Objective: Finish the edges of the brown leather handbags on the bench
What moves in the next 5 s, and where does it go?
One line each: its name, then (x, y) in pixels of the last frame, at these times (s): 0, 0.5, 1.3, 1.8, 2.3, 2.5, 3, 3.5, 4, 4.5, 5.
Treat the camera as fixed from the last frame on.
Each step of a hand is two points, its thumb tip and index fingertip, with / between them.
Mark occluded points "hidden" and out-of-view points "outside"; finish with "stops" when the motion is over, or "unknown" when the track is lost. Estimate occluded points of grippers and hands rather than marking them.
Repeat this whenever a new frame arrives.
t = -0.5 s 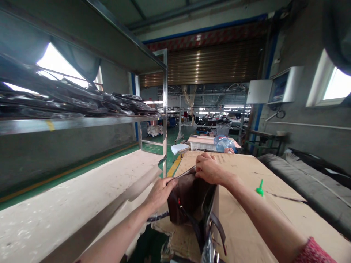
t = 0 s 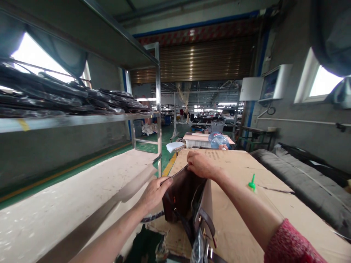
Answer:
brown leather handbag: (188, 202) (188, 202) (191, 198) (189, 202) (185, 207) (187, 208) (188, 211) (186, 210) (183, 208) stops
left hand: (173, 179)/(173, 186) (183, 173)/(181, 175) (185, 172)/(182, 176) (190, 172)/(188, 172) (182, 170)/(182, 171) (184, 171)/(184, 171) (183, 173)/(184, 172) (186, 173)/(186, 173) (183, 172)/(185, 172) (183, 172)/(185, 172) (185, 169)/(184, 167)
right hand: (190, 167)/(192, 167) (189, 167)/(191, 166) (199, 164)/(200, 163) (197, 166)/(197, 162) (204, 164)/(204, 163) (198, 163)/(200, 163) (194, 165)/(193, 165) (197, 165)/(195, 165) (194, 168)/(192, 169) (193, 167)/(191, 167) (193, 166)/(190, 165)

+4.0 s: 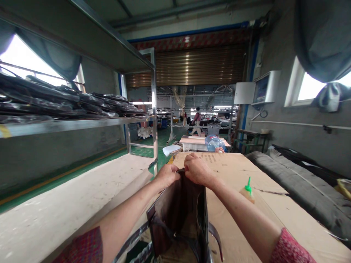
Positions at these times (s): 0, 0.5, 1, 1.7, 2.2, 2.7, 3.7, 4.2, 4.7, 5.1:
brown leather handbag: (178, 216) (177, 216) (178, 214) (173, 204) (190, 205) (189, 206) (188, 203) stops
left hand: (178, 178)/(181, 178) (179, 178)/(181, 177) (180, 174)/(180, 172) (163, 172)/(163, 175) (166, 178)/(165, 175) (171, 179)/(176, 168) (179, 171)/(176, 171) (184, 178)/(188, 173) (191, 182)/(192, 177) (192, 182)/(190, 180)
right hand: (190, 173)/(187, 174) (189, 171)/(187, 171) (189, 171)/(186, 170) (200, 200)/(200, 183) (214, 199)/(208, 183) (217, 201)/(208, 187) (208, 185)/(209, 176) (208, 185)/(208, 180) (206, 188)/(207, 182) (204, 187)/(205, 181)

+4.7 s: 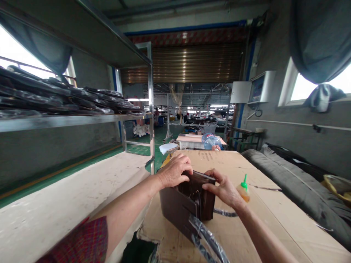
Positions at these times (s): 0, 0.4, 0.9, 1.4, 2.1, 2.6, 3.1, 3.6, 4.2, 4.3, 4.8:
brown leather handbag: (187, 202) (185, 202) (184, 203) (182, 205) (181, 205) (181, 199) (181, 199) (180, 198) stops
left hand: (189, 180)/(191, 175) (191, 179)/(188, 178) (190, 175)/(187, 175) (189, 173)/(186, 173) (187, 173)/(183, 173) (184, 171)/(181, 172) (178, 167)/(178, 169) (174, 167)/(175, 165) (165, 167)/(166, 169) (167, 166)/(166, 168) (167, 163)/(166, 166)
right hand: (204, 185)/(205, 179) (202, 184)/(203, 179) (201, 180)/(201, 174) (198, 177)/(199, 176) (196, 175)/(196, 175) (194, 172)/(194, 175) (194, 171)/(195, 174) (185, 169)/(187, 171) stops

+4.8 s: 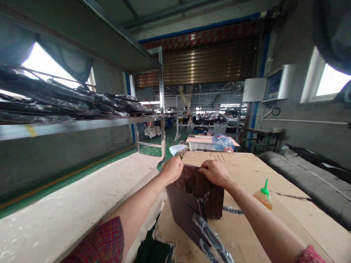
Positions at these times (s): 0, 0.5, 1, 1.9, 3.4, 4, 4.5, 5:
brown leather handbag: (194, 199) (197, 203) (198, 201) (198, 206) (197, 205) (197, 208) (196, 207) (196, 205)
left hand: (180, 164)/(180, 167) (185, 165)/(186, 168) (186, 173)/(183, 165) (173, 177)/(176, 174) (173, 176)/(173, 171) (175, 175)/(173, 176) (175, 175)/(172, 177) (180, 172)/(178, 175)
right hand: (200, 170)/(201, 173) (192, 168)/(193, 169) (193, 170)/(192, 172) (192, 170)/(193, 172) (185, 171)/(184, 172) (180, 172)/(180, 174) (185, 171)/(187, 174) (189, 177)/(192, 175)

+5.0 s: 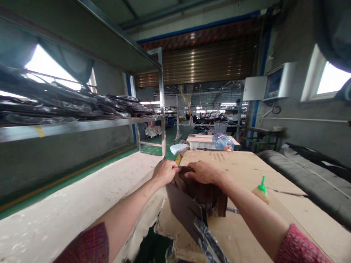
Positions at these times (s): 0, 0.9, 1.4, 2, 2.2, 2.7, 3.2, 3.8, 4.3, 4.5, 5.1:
brown leather handbag: (195, 200) (198, 201) (200, 200) (214, 188) (212, 189) (213, 200) (213, 211) (206, 207) (209, 207) (210, 206) (212, 209)
left hand: (179, 169)/(177, 173) (198, 198)/(186, 190) (208, 173)/(200, 168) (180, 189)/(184, 184) (196, 206)/(192, 189) (193, 197)/(201, 189) (189, 199)/(191, 194) (188, 193)/(189, 185) (190, 194)/(190, 190) (190, 193)/(190, 191) (193, 188)/(188, 197)
right hand: (188, 174)/(191, 173) (212, 188)/(212, 179) (220, 184)/(220, 181) (237, 201)/(231, 199) (235, 206)/(233, 203) (215, 216)/(214, 214) unknown

